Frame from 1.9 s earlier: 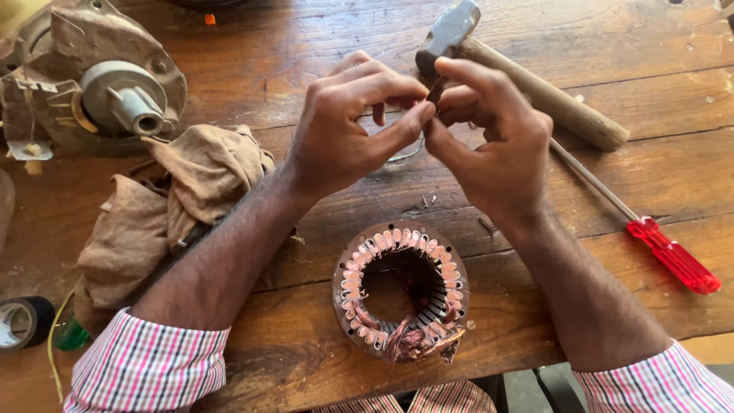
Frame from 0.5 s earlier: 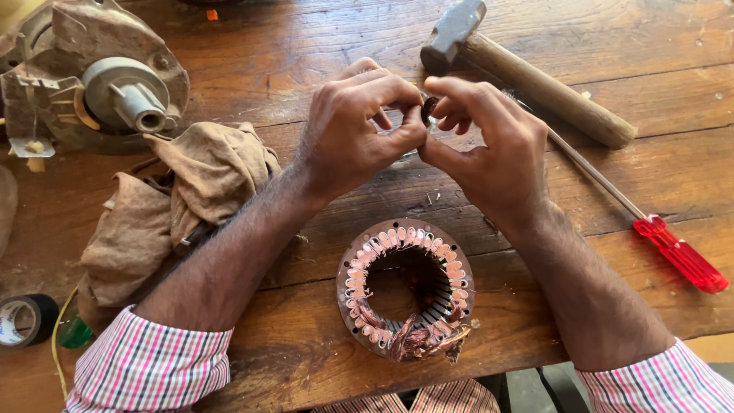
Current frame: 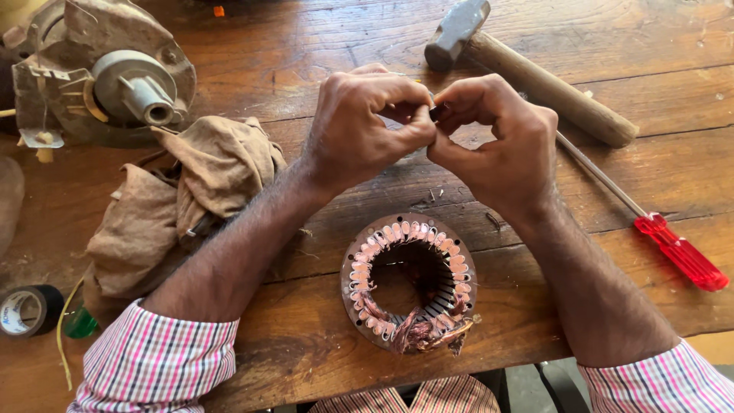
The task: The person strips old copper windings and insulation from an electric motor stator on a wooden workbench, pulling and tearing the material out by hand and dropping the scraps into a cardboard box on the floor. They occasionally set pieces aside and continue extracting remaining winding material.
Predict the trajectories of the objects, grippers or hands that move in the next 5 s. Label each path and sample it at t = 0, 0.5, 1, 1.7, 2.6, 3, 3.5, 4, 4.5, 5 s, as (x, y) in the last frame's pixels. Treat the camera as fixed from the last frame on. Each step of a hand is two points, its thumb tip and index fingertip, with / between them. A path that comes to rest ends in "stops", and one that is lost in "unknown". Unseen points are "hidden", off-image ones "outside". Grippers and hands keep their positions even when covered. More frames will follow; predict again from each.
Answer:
short insulated copper winding piece: (436, 111) (430, 117) (439, 82) (421, 73) (424, 82) (418, 80) (414, 84) (476, 58) (443, 60) (444, 69)
left hand: (428, 111)/(431, 99) (381, 62)/(386, 67) (396, 86)/(406, 58) (404, 82)/(417, 70) (411, 96)/(422, 82) (408, 91)/(419, 73) (405, 91)/(419, 75) (382, 70)/(392, 52) (385, 86)/(385, 85) (372, 42)/outside
right hand: (428, 127)/(443, 92) (437, 127)/(457, 100) (464, 88)/(471, 53) (418, 95)/(435, 54) (420, 95)/(427, 67) (430, 77)/(426, 65) (428, 77)/(421, 74) (505, 37)/(483, 45) (477, 39)/(463, 37) (477, 42)/(457, 46)

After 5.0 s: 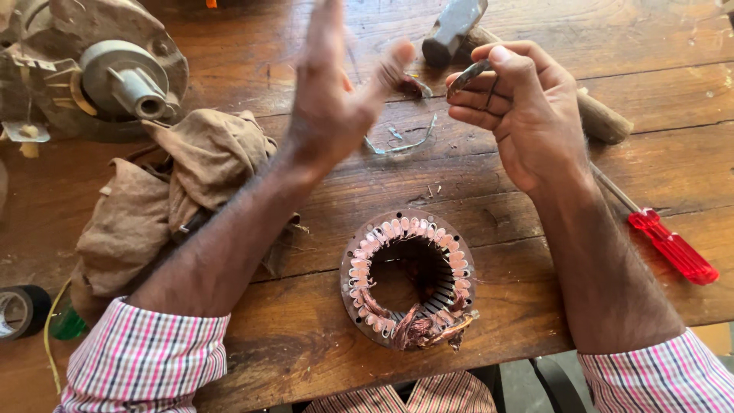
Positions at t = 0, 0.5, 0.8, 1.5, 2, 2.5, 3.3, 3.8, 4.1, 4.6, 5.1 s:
short insulated copper winding piece: (469, 75) (437, 81) (434, 81) (429, 85) (443, 74) (429, 83) (447, 65) (549, 49) hidden hidden hidden
curved copper wire bundle: (404, 86) (404, 86) (404, 86) (404, 86) (404, 86) (404, 86) (404, 86) (404, 86) (422, 91) (449, 98) (474, 105)
curved pale green insulation strip: (407, 147) (407, 147) (407, 147) (407, 147) (407, 147) (407, 147) (407, 147) (407, 147) (409, 145) (411, 142) (470, 100)
left hand: (406, 49)/outside (425, 91)/(425, 70) (422, 89)/(424, 74) (409, 75)/(413, 73) (404, 82)/(401, 80) (414, 84)/(412, 81) (415, 82)/(411, 85) (366, 48)/(361, 49) (412, 124)/(395, 123) (392, 160)/(385, 152) (443, 124)/(442, 112)
right hand: (504, 49)/(482, 52) (459, 82)/(434, 68) (438, 92)/(426, 71) (439, 88)/(437, 71) (460, 73)/(462, 57) (429, 93)/(440, 76) (453, 84)/(449, 57) (565, 62)/(558, 43) outside outside unknown

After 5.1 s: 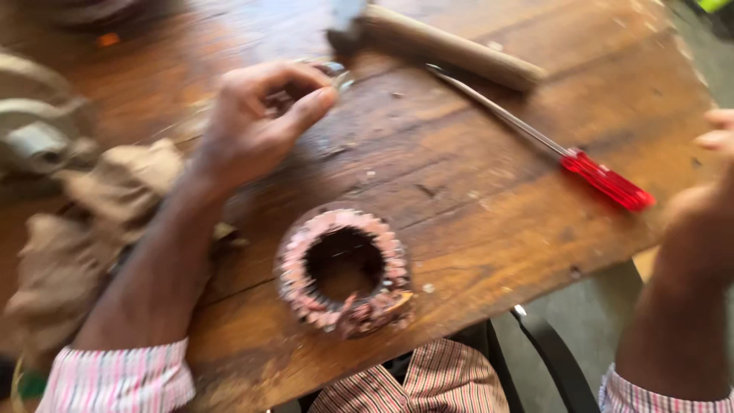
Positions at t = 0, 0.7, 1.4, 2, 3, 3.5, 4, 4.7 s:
curved copper wire bundle: (300, 80) (300, 52) (302, 53) (324, 57) (318, 58) (301, 41) (326, 65) (286, 20)
curved pale green insulation strip: (335, 76) (303, 69) (311, 12) (330, 45) (322, 59) (260, 2) (331, 61) hidden
left hand: (325, 105)/(326, 94) (280, 37)/(279, 41) (307, 65)/(305, 46) (327, 72)/(311, 39) (318, 66)/(297, 25) (326, 78)/(306, 45) (340, 81)/(314, 69) (335, 82)/(323, 70)

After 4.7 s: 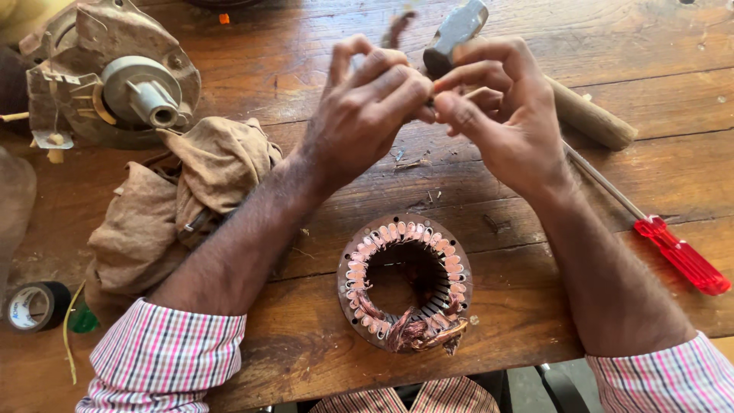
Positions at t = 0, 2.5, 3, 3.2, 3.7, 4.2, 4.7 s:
curved copper wire bundle: (397, 40) hidden hidden hidden (432, 119) (425, 113) (453, 104)
curved pale green insulation strip: hidden hidden hidden (457, 86) (466, 126) (450, 118) (448, 113)
right hand: (445, 103)/(457, 74) (645, 384)/(647, 381) outside outside (466, 150)/(481, 108) (463, 112)/(447, 101) (468, 109)/(454, 111)

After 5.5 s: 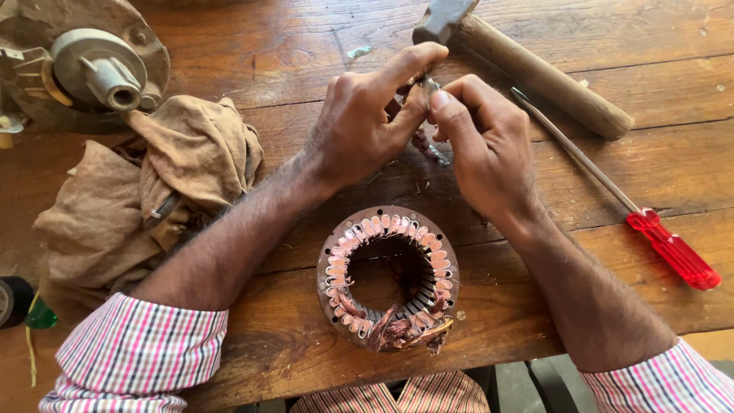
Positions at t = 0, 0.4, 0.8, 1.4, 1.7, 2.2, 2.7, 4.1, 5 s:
curved copper wire bundle: (417, 124) (433, 122) (421, 135) (409, 129) (404, 131) (403, 123) (389, 78) (392, 131) (405, 120)
curved pale green insulation strip: (430, 86) (430, 89) (431, 92) (431, 96) (427, 98) (424, 92) (468, 61) (626, 32) (626, 32)
left hand: (428, 90)/(437, 46) (441, 106)/(447, 83) (436, 104)/(448, 83) (423, 87)/(434, 77) (415, 79)/(429, 76) (406, 68)/(421, 66) (354, 15)/(377, 14) (409, 74)/(417, 83) (394, 67)/(396, 23)
right hand: (441, 95)/(433, 113) (453, 91)/(443, 108) (452, 95)/(439, 104) (443, 96)/(433, 109) (445, 96)/(436, 114) (443, 97)/(437, 116) (497, 70)/(481, 93) (404, 123)/(419, 114) (440, 92)/(457, 63)

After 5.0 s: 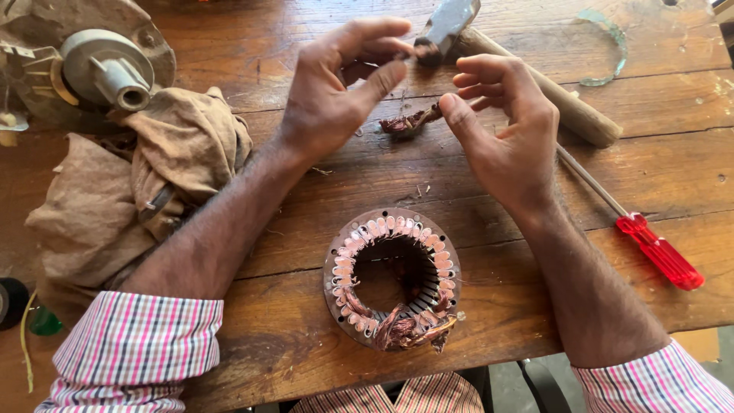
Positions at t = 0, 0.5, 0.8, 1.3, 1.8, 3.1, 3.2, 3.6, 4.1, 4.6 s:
small dark winding fragment: (408, 54) (427, 92) (429, 93) (432, 94) (434, 98) (423, 94) (423, 94) (418, 96) (413, 100) (416, 111)
left hand: (402, 74)/(405, 32) (418, 105)/(428, 65) (422, 107)/(430, 76) (419, 103)/(423, 74) (419, 106)/(419, 75) (417, 103)/(422, 84) stops
right hand: (446, 98)/(463, 71) (439, 107)/(451, 73) (441, 108)/(457, 68) (440, 105)/(452, 85) (438, 110)/(456, 74) (445, 105)/(446, 89) (440, 107)/(442, 87) (429, 118)/(430, 97) (424, 125)/(423, 105) (427, 123)/(429, 106)

